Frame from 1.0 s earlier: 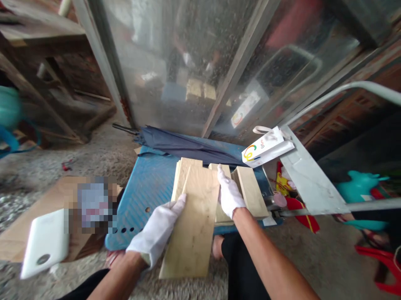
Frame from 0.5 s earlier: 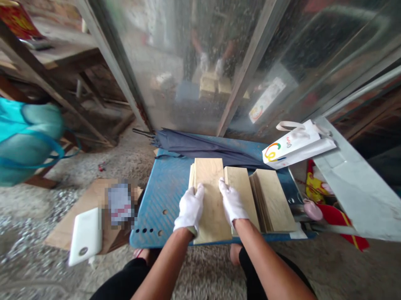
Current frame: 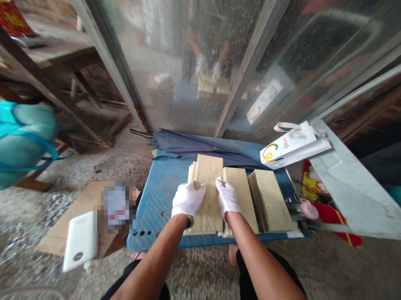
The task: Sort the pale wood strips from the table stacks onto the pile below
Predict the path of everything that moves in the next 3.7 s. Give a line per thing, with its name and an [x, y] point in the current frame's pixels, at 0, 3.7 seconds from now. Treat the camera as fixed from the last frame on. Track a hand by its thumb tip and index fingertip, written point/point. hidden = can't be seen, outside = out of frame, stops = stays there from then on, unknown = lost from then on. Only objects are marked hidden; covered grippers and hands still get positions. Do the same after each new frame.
pale wood strip: [207, 192] [188, 251]
left hand: [203, 185]/[199, 190] [197, 197]/[191, 199]
right hand: [219, 177]/[214, 189] [211, 193]/[213, 199]

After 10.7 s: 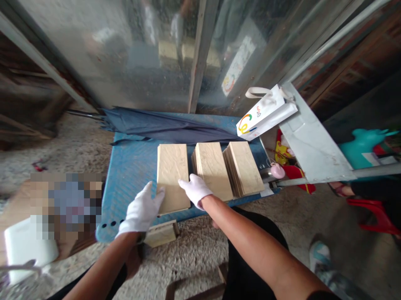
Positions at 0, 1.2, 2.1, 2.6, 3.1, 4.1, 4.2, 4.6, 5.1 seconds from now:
pale wood strip: [173, 177] [158, 184] [167, 219] [143, 251] [152, 252] [153, 247] stops
pale wood strip: hidden [179, 172] [179, 172] [179, 172] [179, 172] [175, 176] [174, 174] [163, 183] [165, 212]
left hand: [163, 189]/[154, 186] [148, 175]/[149, 174] [156, 229]/[154, 228] [162, 258]/[161, 239] [153, 228]/[150, 221] [172, 190]/[171, 195] [171, 189]/[170, 194] [152, 178]/[154, 181] [162, 212]/[169, 204]
right hand: [177, 182]/[184, 185] [159, 187]/[166, 184] [172, 226]/[174, 224] unknown

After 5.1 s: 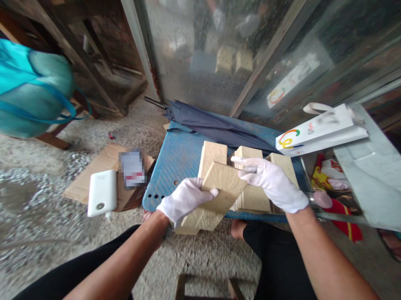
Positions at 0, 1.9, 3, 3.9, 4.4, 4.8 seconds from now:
pale wood strip: [214, 197] [194, 227] [194, 227] hidden hidden hidden
pale wood strip: [214, 155] [214, 171] [204, 178] [191, 234] [187, 233] [189, 231]
left hand: [220, 195]/[219, 190] [211, 184]/[208, 181] [205, 159]/[204, 158] [212, 193]/[208, 186] [199, 177]/[200, 178] [203, 177]/[203, 180]
right hand: [239, 180]/[234, 165] [221, 179]/[220, 185] [208, 208]/[211, 201] [199, 242]/[195, 228] [196, 243]/[193, 229] [222, 193]/[222, 188]

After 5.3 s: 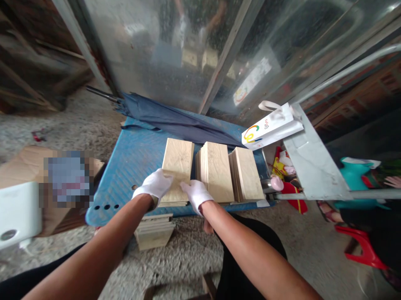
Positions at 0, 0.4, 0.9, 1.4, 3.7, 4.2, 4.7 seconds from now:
pale wood strip: [176, 170] [175, 176] [182, 174] [168, 222] [142, 253] [142, 253] hidden
pale wood strip: hidden hidden [153, 169] [153, 169] [180, 171] [202, 169] [221, 227]
right hand: [177, 184]/[182, 190] [174, 188]/[182, 195] [215, 160]/[214, 157] [205, 205]/[208, 201] [189, 176]/[191, 178] [220, 163]/[224, 162] [249, 225]/[254, 211]

